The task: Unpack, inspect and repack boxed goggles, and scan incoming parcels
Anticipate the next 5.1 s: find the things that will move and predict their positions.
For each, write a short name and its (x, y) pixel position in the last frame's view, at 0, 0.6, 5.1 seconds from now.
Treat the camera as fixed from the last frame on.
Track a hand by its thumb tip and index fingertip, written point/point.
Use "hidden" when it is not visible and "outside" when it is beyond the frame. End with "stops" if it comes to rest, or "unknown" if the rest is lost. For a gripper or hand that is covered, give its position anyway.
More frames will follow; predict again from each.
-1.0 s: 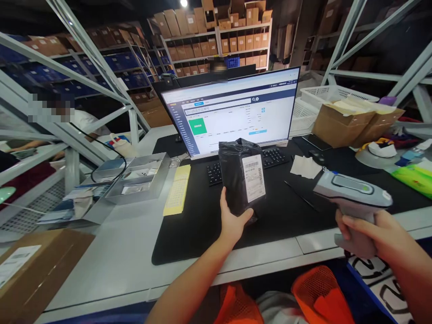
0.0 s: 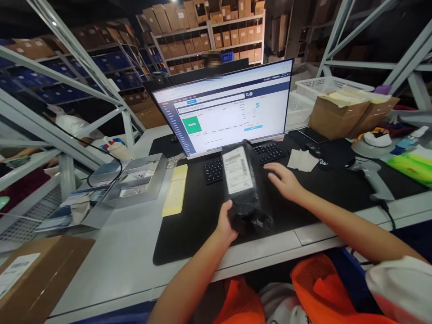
black plastic mailer bag: (243, 187) (234, 181) hidden
right hand: (267, 176)/(260, 169) (255, 169)/(252, 159) (259, 213)/(252, 206)

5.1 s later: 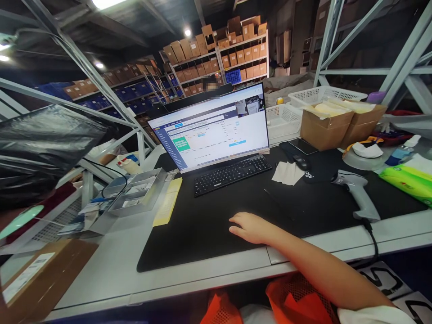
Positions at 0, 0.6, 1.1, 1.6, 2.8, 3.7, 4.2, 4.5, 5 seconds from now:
black plastic mailer bag: hidden hidden (217, 220) (224, 214) (216, 211) (225, 205) (223, 206) (220, 207) (226, 210)
slim black utility knife: (278, 203) (278, 203) (278, 203) (272, 200) (231, 232) (231, 231) (237, 217) (252, 195) (281, 187)
right hand: (229, 229)/(228, 221) (238, 206)/(242, 184) (246, 191)/(246, 197) (280, 203)/(286, 201) (246, 239)/(245, 229) (244, 239)/(242, 229) (251, 220)/(249, 211) (264, 198)/(263, 191) (287, 191)/(287, 183)

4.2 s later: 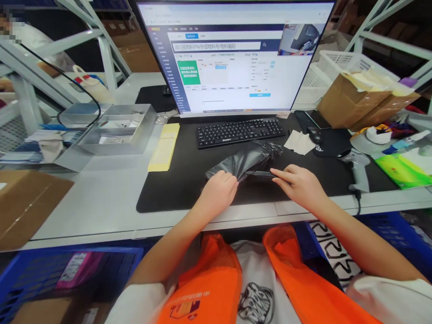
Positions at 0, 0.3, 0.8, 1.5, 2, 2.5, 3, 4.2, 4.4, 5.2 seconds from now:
black plastic mailer bag: (246, 160) (242, 161) (249, 165) (238, 172) (234, 173) (235, 174) (237, 173) (237, 171) (238, 174) (238, 182)
slim black utility knife: (262, 174) (276, 155) (305, 152) (303, 163) stops
left hand: (237, 183)/(233, 191) (237, 182)/(232, 191) (241, 178)/(232, 182) (244, 164)/(232, 168) (240, 160)/(231, 168) (239, 169)/(231, 171) (238, 169)/(231, 171) (240, 156)/(233, 164) (243, 163)/(244, 163) (219, 178)/(205, 177)
right hand: (275, 178)/(270, 170) (287, 161)/(284, 153) (308, 158)/(307, 151) (256, 175)/(247, 166) (251, 175)/(251, 176) (247, 181)/(242, 178) (249, 180)/(244, 178) (251, 187)/(248, 188) (248, 188)/(246, 187) (264, 187)/(275, 192)

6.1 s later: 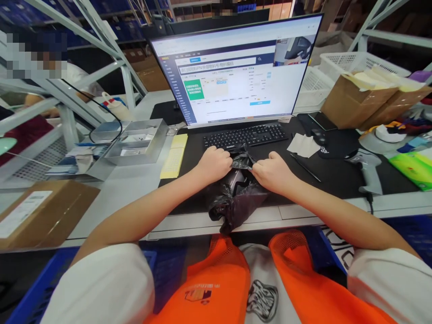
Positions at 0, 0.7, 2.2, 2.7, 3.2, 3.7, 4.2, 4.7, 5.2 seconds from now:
black plastic mailer bag: (238, 191) (183, 145) (238, 185) (235, 184) (234, 182) (228, 176) (228, 176) (231, 171) (225, 174)
silver goggles box: hidden hidden (244, 173) (240, 168) (239, 166) (232, 168) (237, 170) (229, 183) (224, 182)
left hand: (229, 162)/(225, 165) (174, 133)/(169, 147) (240, 157)/(241, 148) (236, 145)/(234, 148) (232, 141)/(231, 149) (215, 133)/(215, 145) (230, 153)/(229, 143) (206, 204)/(206, 205) (198, 180)/(202, 187)
right hand: (251, 167)/(259, 173) (307, 159)/(310, 168) (259, 161)/(257, 161) (245, 152)/(240, 148) (249, 156)/(249, 158) (257, 160)/(258, 165) (256, 162)/(254, 154) (236, 188)/(232, 177) (230, 188)/(232, 177)

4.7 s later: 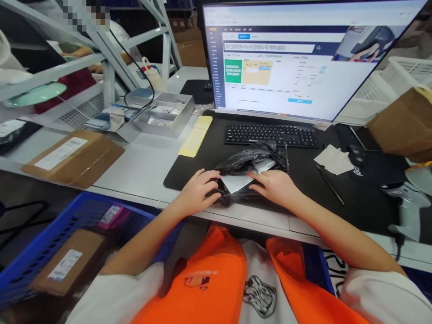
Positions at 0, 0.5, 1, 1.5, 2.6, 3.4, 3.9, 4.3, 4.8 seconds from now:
black plastic mailer bag: (250, 167) (243, 168) (248, 163) (240, 170) (271, 172) (262, 178) (262, 178) (262, 178) (269, 159)
silver goggles box: (244, 178) (239, 176) (240, 172) (266, 157) (306, 145) (273, 133) (240, 137) (231, 131) (343, 159)
left hand: (218, 193)/(216, 193) (214, 167)/(216, 175) (219, 180)/(217, 181) (229, 176)/(229, 173) (271, 174)/(281, 150) (267, 169)/(252, 136) (230, 144)/(230, 134) (222, 144)/(226, 132) (259, 197)/(260, 182)
right hand: (250, 186)/(248, 174) (245, 185)/(248, 173) (226, 193)/(229, 187) (284, 148)/(270, 147) (298, 162)/(324, 126) (318, 135)/(295, 132) (294, 140)/(272, 142) (282, 158)/(284, 133) (357, 177)/(372, 167)

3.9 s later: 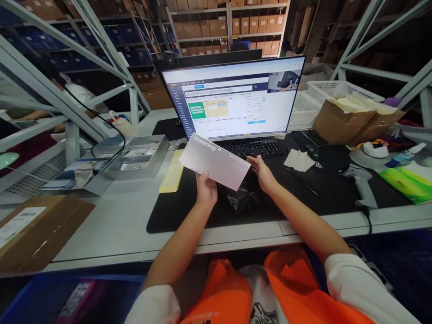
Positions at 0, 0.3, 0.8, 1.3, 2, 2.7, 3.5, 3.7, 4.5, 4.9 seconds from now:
black plastic mailer bag: (243, 193) (243, 193) (244, 174) (122, 180) (89, 198) (89, 198) (89, 198) (89, 198) (89, 198) (175, 149)
silver goggles box: (215, 162) (205, 160) (299, 159) (276, 164) (247, 171) (241, 177) (249, 182) (249, 175) (247, 179) (246, 186)
left hand: (206, 171)/(205, 162) (198, 173)/(200, 161) (246, 212)/(243, 197) (108, 218)/(103, 216) (226, 173)/(227, 166) (220, 175)/(220, 166) (231, 209)/(215, 173) unknown
right hand: (258, 154)/(244, 159) (251, 171)/(249, 151) (312, 170)/(319, 159) unknown

